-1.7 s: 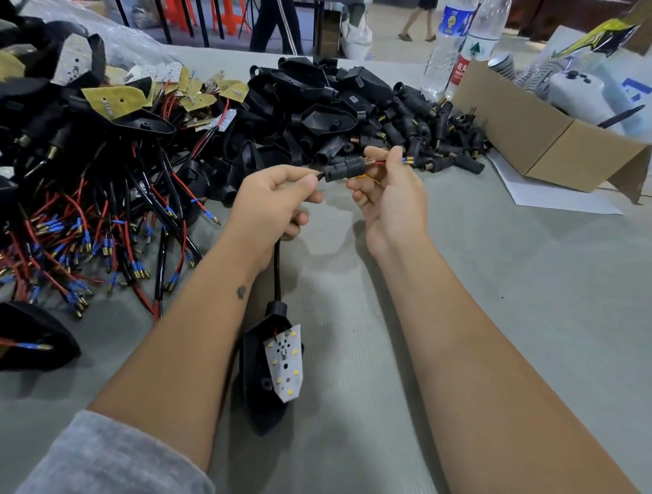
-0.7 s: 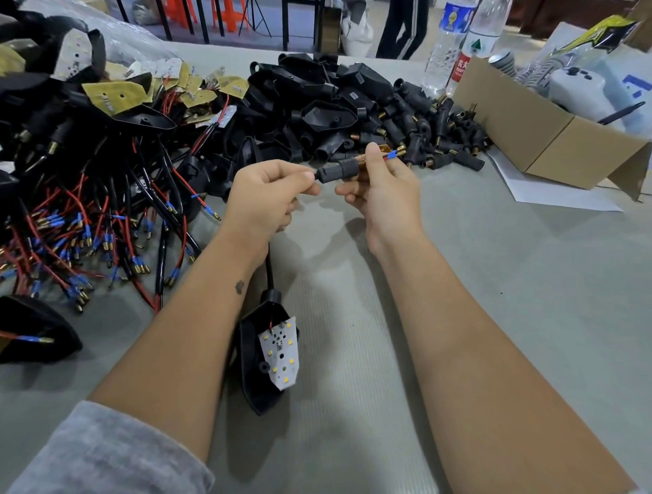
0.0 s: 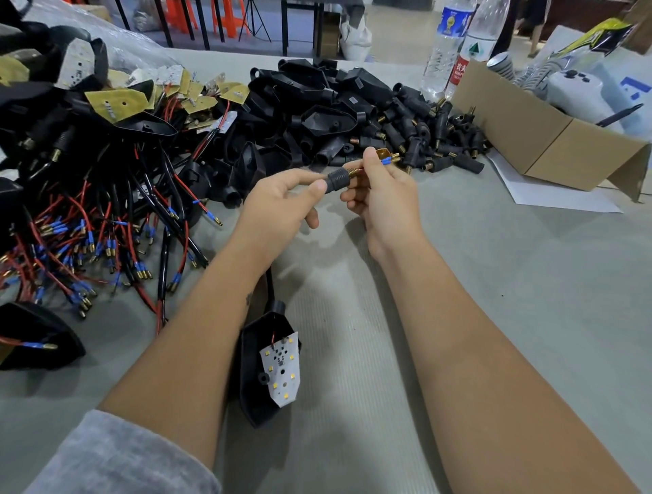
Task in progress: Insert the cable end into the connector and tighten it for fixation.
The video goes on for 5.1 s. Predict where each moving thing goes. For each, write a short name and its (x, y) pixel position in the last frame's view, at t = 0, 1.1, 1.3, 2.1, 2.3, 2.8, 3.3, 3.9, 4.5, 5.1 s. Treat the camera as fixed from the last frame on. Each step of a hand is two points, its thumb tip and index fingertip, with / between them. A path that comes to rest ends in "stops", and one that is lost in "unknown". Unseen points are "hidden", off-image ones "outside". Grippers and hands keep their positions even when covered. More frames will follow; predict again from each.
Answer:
black lamp housing with LED board and cable: (268, 365) (274, 335) (273, 336) (276, 340) (276, 329) (283, 295) (295, 281) (317, 220) (306, 212) (312, 195)
black cylindrical connector: (335, 180) (323, 180) (316, 182) (320, 193) (317, 215) (321, 230) (321, 219) (369, 180) (339, 180) (346, 168)
left hand: (320, 177)/(331, 179) (318, 176)/(327, 172) (314, 177)/(316, 182) (316, 177)/(323, 187) (323, 190)/(320, 200) (330, 207)/(321, 213) (318, 193)/(318, 196) (320, 194)/(322, 183) (315, 196)/(319, 182) (296, 173)/(318, 163)
right hand: (367, 151)/(345, 169) (331, 164)/(323, 171) (338, 158)/(324, 169) (327, 168)/(320, 173) (344, 161)/(337, 163) (387, 154)/(381, 160) (311, 177)/(322, 198) (391, 155)/(385, 170) (352, 170)/(367, 201) (330, 179)/(335, 198)

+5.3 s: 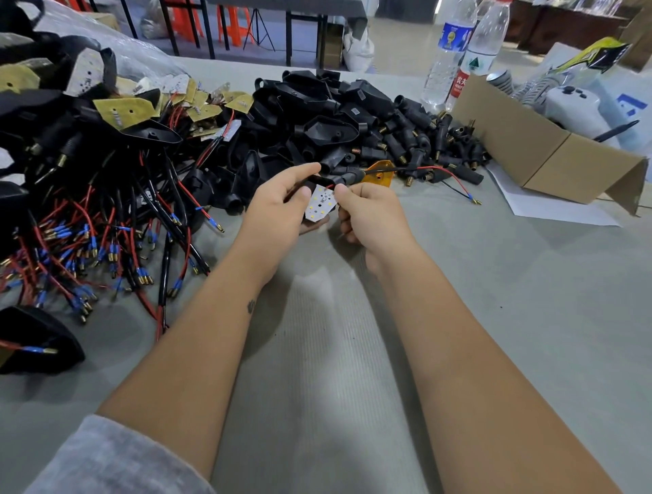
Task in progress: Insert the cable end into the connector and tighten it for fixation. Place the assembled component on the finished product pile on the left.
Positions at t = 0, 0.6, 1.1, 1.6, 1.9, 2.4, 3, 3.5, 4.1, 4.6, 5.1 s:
black lamp housing with LED board and cable: (316, 203) (313, 200) (306, 203) (281, 184) (266, 172) (228, 103) outside outside hidden hidden hidden
black cylindrical connector: (349, 178) (349, 182) (350, 192) (342, 190) (335, 182) (293, 169) outside hidden hidden hidden hidden
LED board with black and red cable: (217, 142) (217, 142) (217, 142) (217, 142) (217, 142) (217, 142) (217, 142) (217, 142) (210, 152) (204, 135) (332, 158)
left hand: (303, 189)/(321, 165) (326, 205)/(328, 167) (305, 210)/(307, 164) (271, 187)/(262, 168) (261, 171)/(261, 158) (217, 89)/(217, 86) outside outside (210, 161)/(214, 180) (187, 151)/(194, 153) (292, 153)/(310, 147)
right hand: (337, 188)/(339, 205) (327, 186)/(337, 209) (323, 190)/(345, 168) (365, 198)/(351, 184) (355, 187)/(350, 186) (307, 189)/(308, 203) outside outside (284, 204)/(264, 209) (284, 210)/(264, 216) (310, 154)/(292, 170)

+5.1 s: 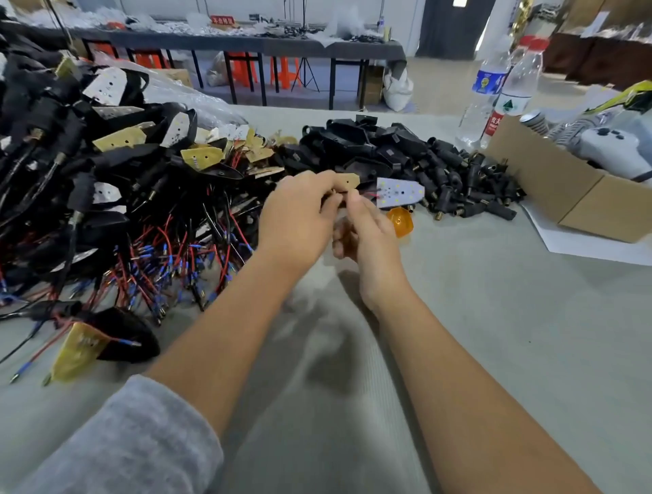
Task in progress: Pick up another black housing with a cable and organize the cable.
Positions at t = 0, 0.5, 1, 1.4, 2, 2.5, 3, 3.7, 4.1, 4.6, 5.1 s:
LED board with black and red cable: (367, 196) (420, 207) (398, 212) (415, 209) (442, 222) (448, 213) (450, 208) (440, 222) (431, 221) (416, 223) (400, 216)
black lamp housing shell: hidden hidden hidden (359, 233) (352, 236) (345, 226) (341, 225) (348, 227) (353, 220) (359, 219) (366, 219)
left hand: (333, 192)/(348, 187) (326, 220)/(326, 222) (357, 245)/(353, 238) (341, 244)/(360, 239) (338, 233)/(353, 215) (331, 232)/(338, 227) (349, 241)/(330, 224) (342, 239)/(338, 209) (346, 223)/(343, 204) (339, 217)/(333, 206) (310, 203)/(328, 205)
right hand: (348, 193)/(332, 207) (482, 198)/(453, 202) (448, 196)/(409, 201) (369, 204)/(360, 235) (368, 221)/(363, 225) (403, 203)/(387, 208) (400, 202)/(389, 208) (368, 211)/(368, 211) (359, 219)/(361, 219) (367, 214)/(364, 213) (384, 204)/(378, 211)

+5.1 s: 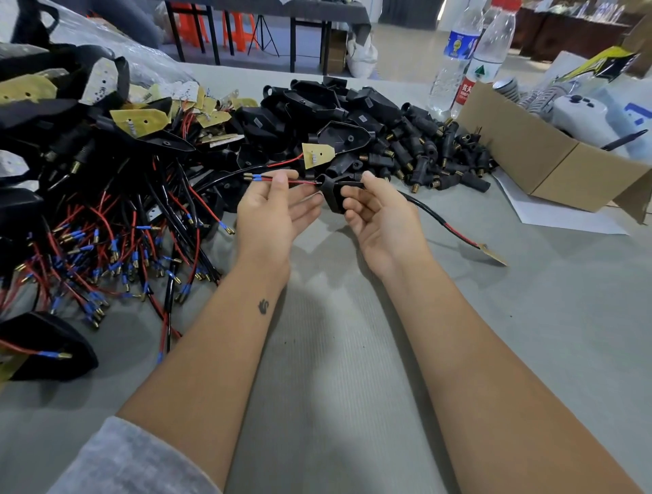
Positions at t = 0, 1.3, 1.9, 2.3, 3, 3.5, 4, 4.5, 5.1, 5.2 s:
LED board with black and red cable: (377, 189) (333, 186) (286, 183) (251, 185) (235, 185) (241, 180) (245, 175) (255, 169) (367, 207) (363, 206)
black lamp housing shell: (340, 193) (331, 196) (321, 195) (306, 189) (304, 182) (325, 193) (330, 201) (335, 226) (359, 299) (354, 300)
left hand: (277, 174)/(297, 177) (272, 169)/(306, 159) (274, 167)/(303, 162) (250, 170)/(279, 167) (230, 174)/(264, 170) (275, 179)/(294, 170) (289, 176)/(305, 171) (300, 173)/(323, 186) (371, 224)/(380, 259) (352, 203)/(370, 240)
right hand: (360, 176)/(354, 183) (346, 177)/(343, 185) (341, 175)/(337, 192) (307, 208)/(309, 234) (375, 192)/(357, 188) (350, 195)/(351, 187) (340, 195)/(340, 198) (365, 168)/(334, 187) (363, 174)/(354, 169) (359, 175)/(351, 169)

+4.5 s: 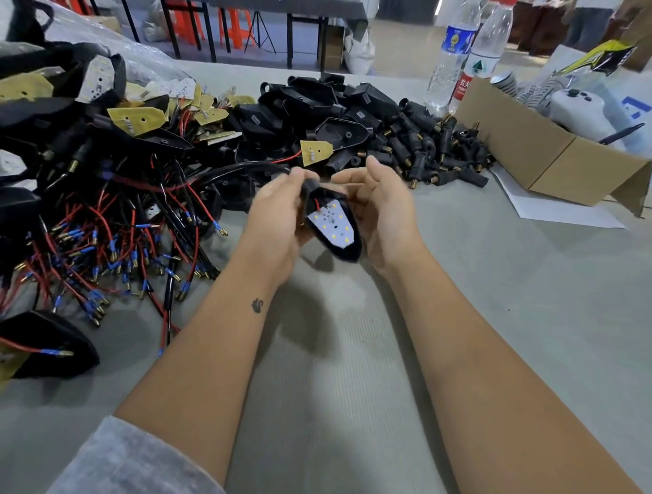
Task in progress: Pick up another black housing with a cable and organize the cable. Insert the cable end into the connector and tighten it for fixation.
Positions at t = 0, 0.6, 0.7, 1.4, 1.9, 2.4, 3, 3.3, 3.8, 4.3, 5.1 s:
LED board with black and red cable: (253, 166) (365, 203) (362, 202) (310, 246) (318, 269) (314, 275) (315, 278) (319, 282) (326, 289) (323, 290) (320, 285)
black lamp housing shell: (333, 222) (358, 295) (354, 296) (382, 328) (386, 338) (386, 340) (385, 362) (386, 359) (385, 375) stops
black cylindrical connector: hidden hidden hidden hidden hidden (412, 186) (338, 202) (353, 183) (353, 178) (340, 180) (359, 182)
left hand: (298, 169)/(321, 182) (370, 220)/(379, 254) (350, 199)/(368, 236) (265, 179)/(280, 166) (290, 183)/(300, 177) (291, 187)/(304, 181) (290, 194)/(299, 182) (305, 182)/(316, 185) (320, 187)/(332, 191) (312, 188)/(329, 193) (319, 181)/(324, 184)
right hand: (362, 164)/(332, 184) (361, 170)/(351, 166) (357, 171)/(349, 165) (352, 188)/(341, 196) (398, 189)/(401, 185) (401, 185)/(396, 174) (319, 199)/(318, 203) (370, 171)/(352, 177) (369, 169)/(343, 173) (355, 167)/(336, 173) (373, 172)/(360, 176)

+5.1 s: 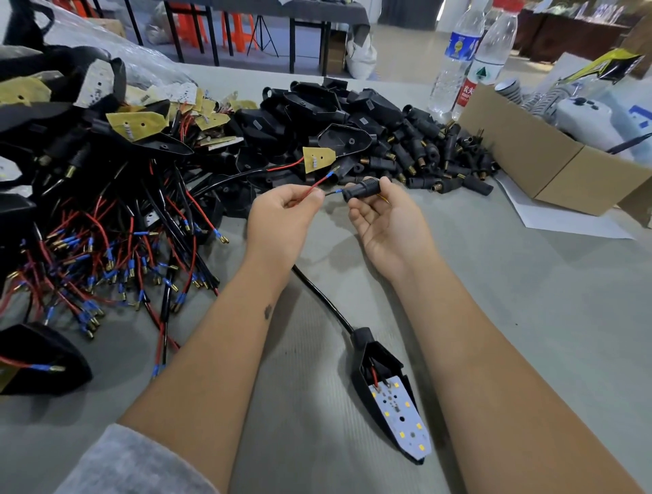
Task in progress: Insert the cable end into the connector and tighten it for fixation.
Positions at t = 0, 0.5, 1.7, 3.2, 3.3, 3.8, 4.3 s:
LED board with black and red cable: (321, 295) (320, 295) (323, 299) (321, 285) (325, 283) (347, 279) (365, 274)
black lamp housing shell: (388, 395) (388, 394) (391, 406) (387, 405) (389, 405) (388, 411) (392, 413)
black cylindrical connector: (362, 189) (361, 190) (324, 203) (333, 198) (338, 196) (346, 195) (350, 193)
left hand: (321, 188)/(327, 192) (323, 189)/(325, 191) (301, 183)/(327, 190) (301, 182)/(308, 169) (287, 175)/(292, 158) (277, 165)/(310, 167) (302, 192)/(313, 181)
right hand: (376, 180)/(363, 184) (365, 184)/(364, 182) (336, 186)/(321, 185) (356, 183)/(344, 178) (363, 181)/(348, 178) (367, 181)/(357, 179) (372, 181)/(360, 178)

